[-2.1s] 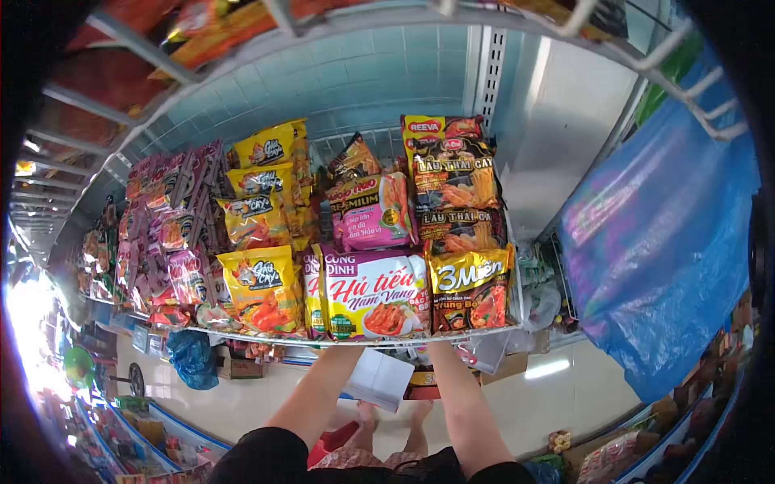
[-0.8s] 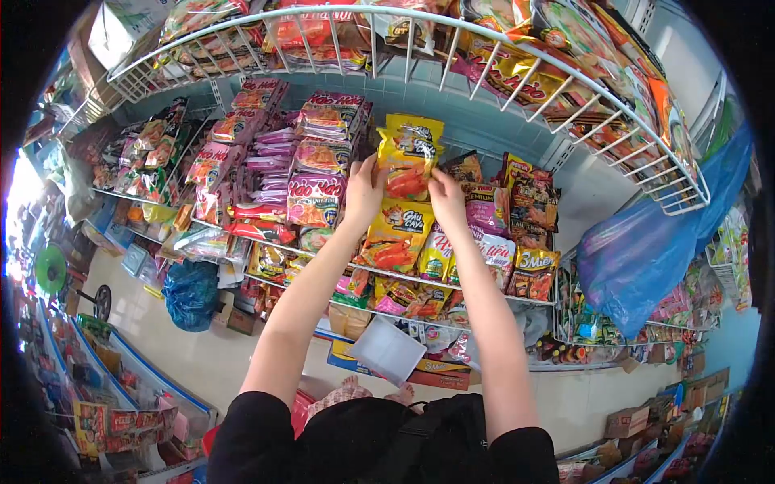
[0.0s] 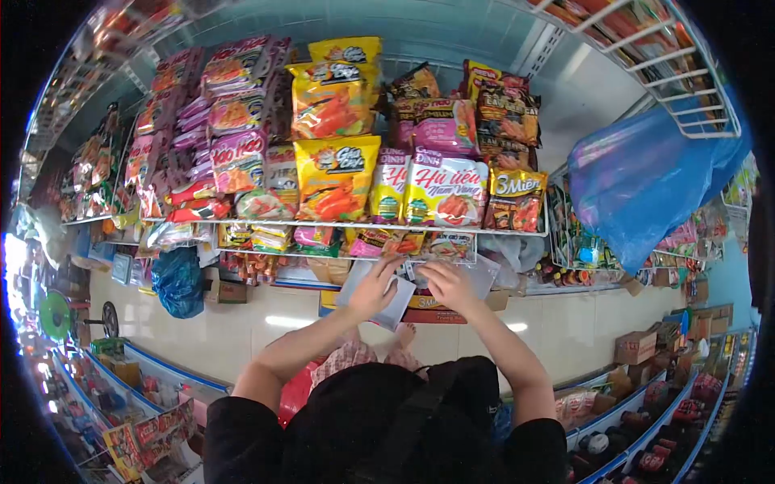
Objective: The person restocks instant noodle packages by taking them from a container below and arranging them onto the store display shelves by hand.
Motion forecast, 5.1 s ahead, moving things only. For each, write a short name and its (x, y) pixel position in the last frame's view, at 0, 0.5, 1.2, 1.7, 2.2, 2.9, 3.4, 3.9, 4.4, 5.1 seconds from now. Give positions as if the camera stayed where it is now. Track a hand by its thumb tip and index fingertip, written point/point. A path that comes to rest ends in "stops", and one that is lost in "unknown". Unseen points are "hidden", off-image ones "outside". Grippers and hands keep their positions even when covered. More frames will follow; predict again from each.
yellow Gấu Cay noodle packet: hidden hidden (430, 250) (362, 259) (336, 28) (338, 46) stops
left hand: (396, 282)/(403, 259) (421, 247)/(418, 243) (421, 245)/(413, 235) (341, 281)/(323, 263) (302, 36)/(275, 22) (306, 49)/(295, 47) (351, 248)/(360, 236) (416, 247)/(412, 242) (410, 228)/(411, 227) (395, 289)/(404, 283)
right hand: (427, 284)/(420, 272) (418, 246)/(419, 240) (435, 258)/(447, 239) (392, 316)/(390, 286) (344, 41)/(377, 2) (355, 49)/(362, 32) (429, 255)/(411, 231) (431, 243)/(427, 241) (402, 242)/(407, 236) (431, 314)/(427, 284)

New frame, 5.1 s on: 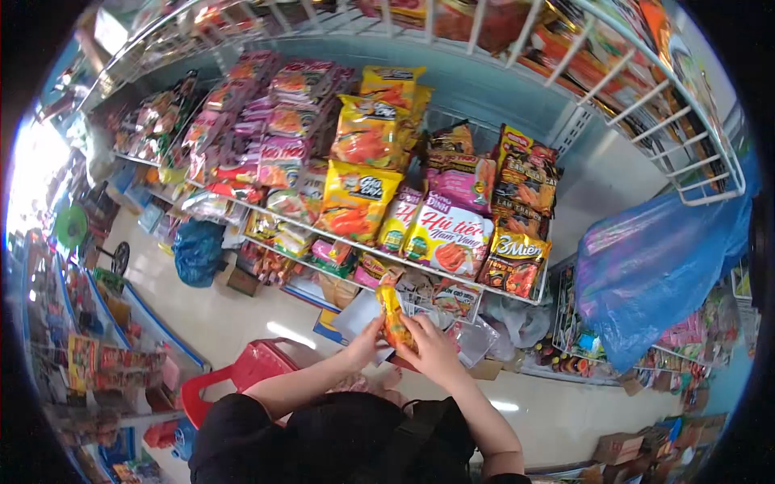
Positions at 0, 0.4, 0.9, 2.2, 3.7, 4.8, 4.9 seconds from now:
yellow Gấu Cay noodle packet: (395, 318) (326, 250) (429, 135) (459, 113) stops
yellow Gấu Cay noodle packet: hidden hidden hidden hidden hidden (420, 321) (422, 282)
left hand: (382, 317)/(393, 316) (324, 269)/(309, 243) (399, 160)/(385, 129) (470, 176)/(468, 155) (441, 274)/(441, 263) (412, 334)/(402, 304) (413, 296)/(399, 261)
right hand: (402, 344)/(407, 316) (364, 290)/(367, 255) (441, 189)/(468, 159) (475, 207)/(475, 167) (478, 277)/(479, 273) (453, 339)/(457, 306) (464, 305)/(473, 266)

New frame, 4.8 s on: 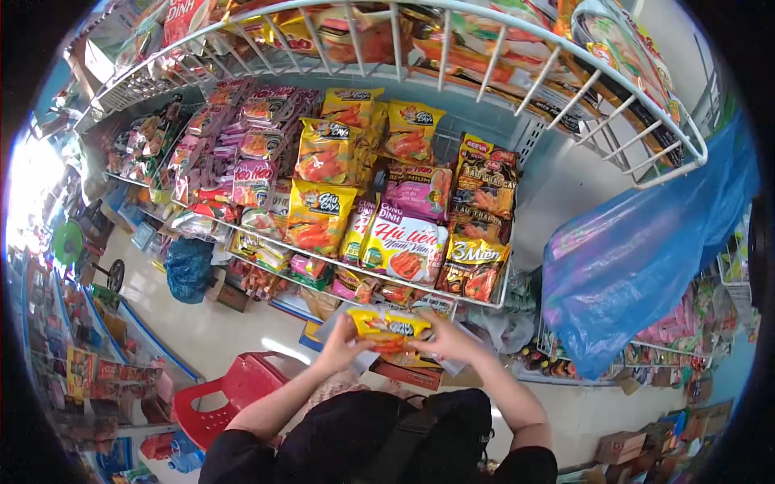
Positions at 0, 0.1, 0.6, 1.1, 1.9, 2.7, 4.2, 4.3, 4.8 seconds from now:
yellow Gấu Cay noodle packet: (389, 329) (382, 291) (419, 121) (410, 130) stops
left hand: (373, 339)/(363, 312) (364, 302)/(350, 270) (398, 140)/(384, 117) (398, 163)/(399, 148) (395, 294)/(395, 291) (396, 289)/(406, 291) (389, 184)/(372, 163) (384, 187)/(371, 165) (330, 300)/(328, 287)
right hand: (411, 344)/(417, 312) (409, 309)/(419, 272) (423, 145)/(432, 135) (418, 172)/(424, 149) (402, 308)/(403, 302) (398, 300)/(405, 294) (402, 180)/(416, 165) (403, 184)/(418, 165) (396, 317)/(389, 304)

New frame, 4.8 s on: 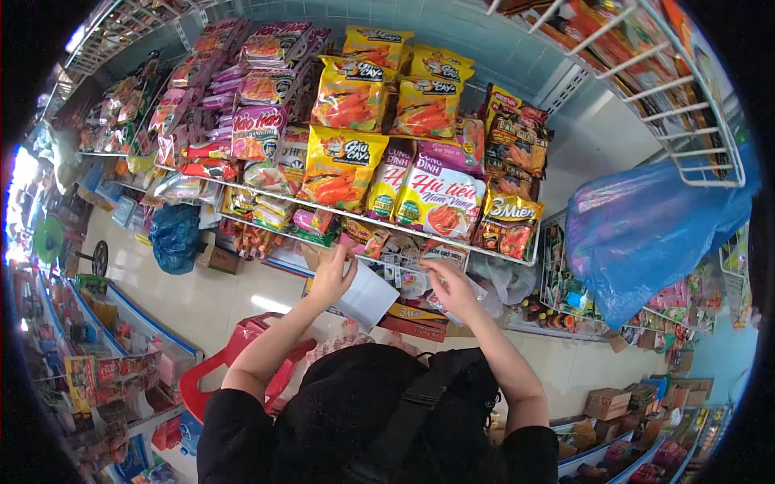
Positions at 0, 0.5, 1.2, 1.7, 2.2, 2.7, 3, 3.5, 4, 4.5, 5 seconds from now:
pink and gold Hảo Hảo Premium noodle packet: (362, 237) (366, 247) (371, 261) (468, 189) (473, 137) (465, 138) stops
left hand: (354, 261)/(351, 247) (350, 234)/(349, 227) (357, 273)/(354, 264) (427, 207)/(426, 176) (450, 131)/(446, 107) (446, 132)/(442, 111) (446, 133)/(442, 112) (430, 168)/(436, 150) (384, 284)/(397, 276) (373, 223)/(365, 225) (360, 214)/(364, 215)
right hand: (431, 276)/(424, 263) (392, 240)/(389, 241) (391, 273)/(388, 259) (504, 213)/(510, 206) (495, 145)/(502, 137) (489, 149)/(496, 141) (487, 152)/(495, 143) (491, 193)/(505, 170) (424, 291)/(414, 279) (388, 235)/(394, 228) (392, 228)/(400, 225)

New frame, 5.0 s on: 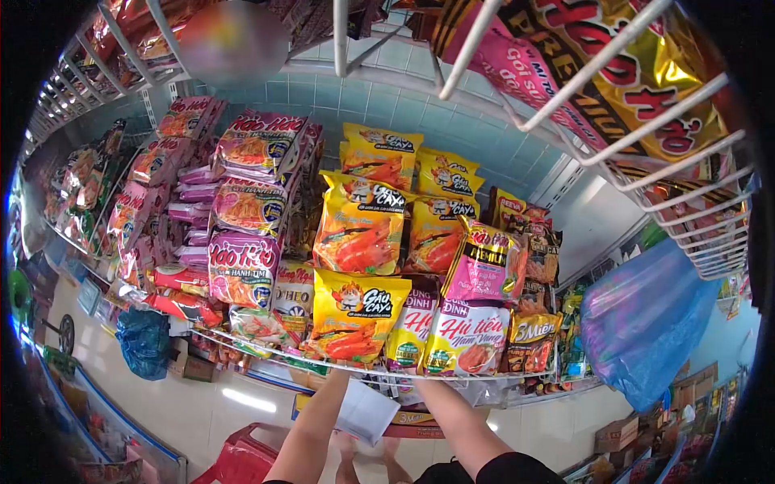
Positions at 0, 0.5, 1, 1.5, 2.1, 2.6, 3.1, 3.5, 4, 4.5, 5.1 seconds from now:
pink and gold Hảo Hảo Premium noodle packet: hidden (379, 379) (386, 389) (378, 415) (395, 418) (490, 293) (505, 196) (492, 212) stops
left hand: (355, 336)/(358, 335) (368, 382)/(358, 372) (379, 404)/(371, 402) (369, 433)/(358, 415) (377, 434)/(366, 416) (467, 321)/(454, 303) (496, 202)/(484, 168) (488, 214)/(487, 205) (469, 321)/(478, 300) (410, 392)/(422, 370) (368, 412)/(373, 392)
right hand: (391, 348)/(397, 342) (400, 384)/(398, 374) (417, 402)/(414, 391) (414, 418)/(411, 404) (439, 424)/(429, 404) (549, 311)/(546, 299) (538, 208)/(538, 194) (519, 230)/(524, 211) (521, 346)/(529, 329) (497, 398)/(497, 382) (459, 424)/(447, 420)

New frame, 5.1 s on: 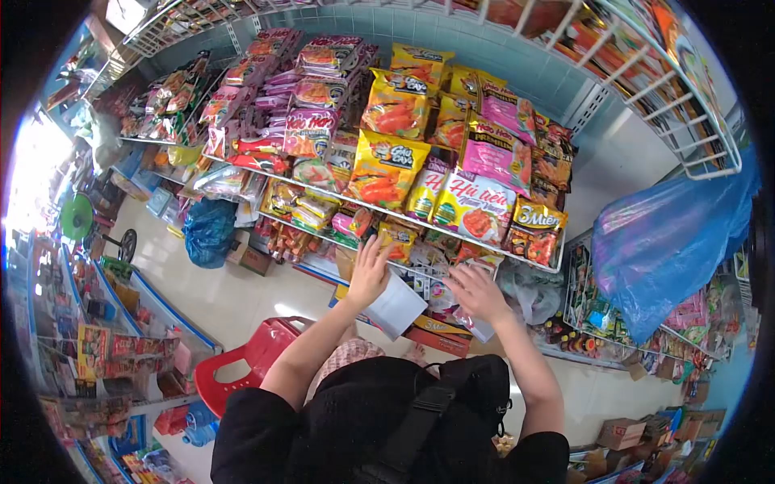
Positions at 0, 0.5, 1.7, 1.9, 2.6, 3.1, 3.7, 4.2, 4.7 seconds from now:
pink and gold Hảo Hảo Premium noodle packet: hidden hidden (374, 275) (440, 207) (498, 110) stops
pink and gold Hảo Hảo Premium noodle packet: hidden hidden (348, 214) hidden hidden hidden (340, 221) (344, 236) (348, 252)
left hand: (385, 264)/(391, 240) (353, 213)/(351, 210) (356, 268)/(350, 262) (409, 207)/(402, 193) (482, 99)/(473, 90) (462, 118)/(460, 102) (345, 229)/(340, 216) (346, 227)/(345, 222) (342, 276)/(334, 261)
right hand: (459, 291)/(446, 278) (373, 205)/(377, 202) (389, 283)/(393, 259) (470, 215)/(471, 187) (517, 136)/(524, 111) (507, 155)/(518, 123) (372, 235)/(373, 228) (361, 219)/(366, 222) (362, 249)/(365, 247)

